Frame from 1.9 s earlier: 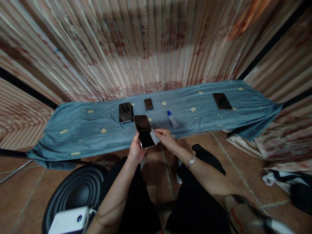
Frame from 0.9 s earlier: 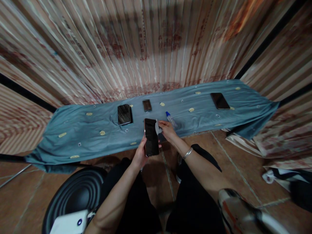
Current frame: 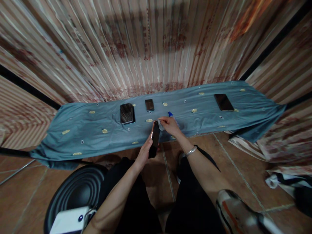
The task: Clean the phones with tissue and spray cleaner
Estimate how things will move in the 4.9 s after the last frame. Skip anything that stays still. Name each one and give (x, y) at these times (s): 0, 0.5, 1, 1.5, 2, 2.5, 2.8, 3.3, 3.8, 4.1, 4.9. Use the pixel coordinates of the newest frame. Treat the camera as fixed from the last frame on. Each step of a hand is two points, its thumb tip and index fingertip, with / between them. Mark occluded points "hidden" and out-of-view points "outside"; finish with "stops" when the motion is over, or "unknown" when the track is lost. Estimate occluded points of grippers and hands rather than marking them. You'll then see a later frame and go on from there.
foldable flip phone with checkered case: (155, 139) (156, 138) (153, 135) (155, 137) (155, 137) (155, 142) (155, 141) (152, 137) (148, 133) (146, 133) (138, 132)
white tissue: (161, 125) (157, 123) (150, 136) (153, 129) (155, 128) (158, 125) (160, 125) (160, 123) (155, 129) (153, 131) (149, 152)
left hand: (152, 138)/(152, 133) (155, 138)/(154, 133) (152, 137)/(154, 133) (153, 138)/(153, 133) (153, 139)/(153, 133) (154, 139)/(156, 136) (154, 139)/(157, 138) (145, 137)/(157, 138) (141, 134)/(153, 132) (139, 132)/(146, 130) (130, 131)/(140, 128)
right hand: (159, 121)/(156, 123) (158, 121)/(152, 121) (149, 134)/(145, 135) (154, 127)/(149, 127) (155, 126)/(150, 126) (157, 120)/(153, 122) (158, 119)/(157, 125) (158, 118)/(158, 122) (153, 122)/(154, 129) (151, 126)/(154, 134) (144, 146)/(153, 151)

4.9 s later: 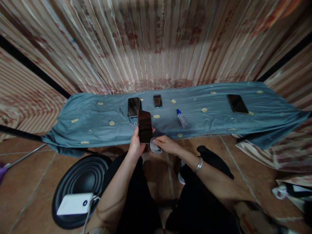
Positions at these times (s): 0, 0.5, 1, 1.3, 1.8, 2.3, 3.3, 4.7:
foldable flip phone with checkered case: (145, 127) (151, 130) (156, 135) (155, 128) (152, 127) (149, 128) (150, 129) (159, 133)
white tissue: (155, 147) (160, 126) (155, 121) (150, 131) hidden hidden (167, 130) (163, 118)
left hand: (137, 125)/(147, 122) (145, 128)/(152, 127) (154, 130)/(158, 129) (148, 126)/(155, 128) (148, 126)/(151, 131) (145, 126)/(154, 127) (143, 127)/(153, 124) (151, 129)/(162, 129)
right hand: (151, 141)/(159, 147) (159, 124)/(156, 124) (158, 124)/(152, 121) (153, 132)/(147, 131) (148, 141)/(146, 141) (149, 146)/(144, 144) (165, 128)/(164, 127) (166, 123)/(161, 114)

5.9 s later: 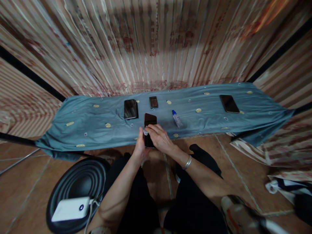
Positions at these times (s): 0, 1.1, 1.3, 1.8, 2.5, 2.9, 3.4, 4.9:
foldable flip phone with checkered case: (150, 130) (143, 129) (140, 129) (143, 129) (148, 131) (143, 128) (149, 132) (153, 133)
white tissue: (145, 131) (138, 143) (140, 144) (148, 134) (145, 135) (143, 143) (153, 129) (164, 122)
left hand: (142, 127)/(151, 128) (130, 127)/(145, 125) (128, 127)/(143, 125) (134, 126)/(145, 127) (143, 129)/(149, 130) (135, 127)/(147, 126) (141, 129)/(150, 128) (145, 131)/(155, 130)
right hand: (150, 133)/(143, 130) (144, 146)/(135, 143) (146, 146)/(137, 144) (154, 136)/(145, 133) (151, 138)/(142, 133) (149, 146)/(139, 144) (157, 133)/(149, 129) (165, 122)/(159, 118)

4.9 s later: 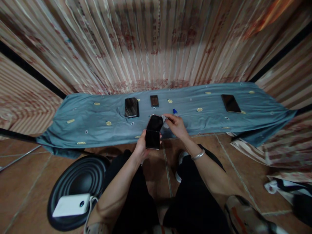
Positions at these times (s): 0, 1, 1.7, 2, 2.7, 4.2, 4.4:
foldable flip phone with checkered case: (154, 131) (146, 134) (149, 134) (152, 137) (144, 133) stops
white tissue: (165, 121) (154, 135) (158, 128) (150, 129) (143, 138) (144, 136) (146, 136)
left hand: (145, 130)/(155, 129) (136, 127)/(144, 123) (140, 127)/(148, 123) (145, 128)/(151, 128) (136, 128)/(144, 126) (134, 127)/(143, 126) (133, 126)/(142, 125)
right hand: (165, 120)/(160, 117) (159, 134)/(149, 131) (160, 127)/(155, 122) (154, 129)/(148, 127) (148, 143)/(140, 138) (149, 141)/(141, 136) (152, 140)/(143, 135)

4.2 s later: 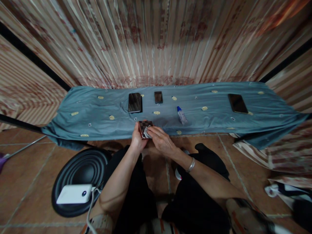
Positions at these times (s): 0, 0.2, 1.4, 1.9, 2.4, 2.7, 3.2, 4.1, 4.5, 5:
foldable flip phone with checkered case: (145, 129) (145, 129) (152, 135) (156, 136) (155, 135) (155, 134) (152, 131) (148, 129) stops
white tissue: (147, 132) (149, 132) (151, 130) (155, 126) (158, 125) (157, 125) (159, 124) (157, 133) (156, 136) (148, 133)
left hand: (137, 122)/(146, 121) (136, 121)/(145, 121) (147, 121)/(154, 121) (152, 123)/(157, 125) (152, 123)/(153, 124) (153, 124)/(153, 123) (146, 123)/(152, 122) (144, 119)/(148, 120) (141, 119)/(148, 120) (139, 119)/(150, 122)
right hand: (152, 137)/(144, 132) (155, 136)/(146, 131) (152, 128)/(144, 126) (158, 127)/(149, 126) (160, 127)/(154, 127) (160, 127)/(153, 126) (159, 124)/(154, 126) (157, 132)/(152, 134) (157, 136)/(153, 132) (151, 137)/(146, 130)

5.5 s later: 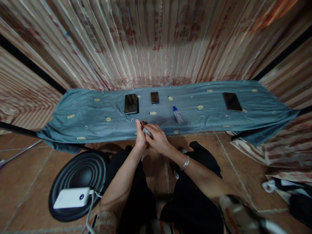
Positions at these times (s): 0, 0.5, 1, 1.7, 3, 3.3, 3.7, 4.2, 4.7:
foldable flip phone with checkered case: (145, 127) (149, 127) (153, 127) (153, 128) (151, 132) (151, 132) (148, 128) (150, 125) (152, 120)
white tissue: (147, 131) (146, 122) (150, 121) (155, 125) (153, 126) (154, 126) (157, 134) (160, 135) (162, 130)
right hand: (146, 134)/(141, 127) (149, 124)/(145, 120) (151, 121)/(148, 124) (153, 122)/(152, 124) (152, 120)/(151, 128) (153, 120)/(152, 126) (153, 128)/(153, 135) (156, 129)/(156, 132) (157, 125)/(157, 126)

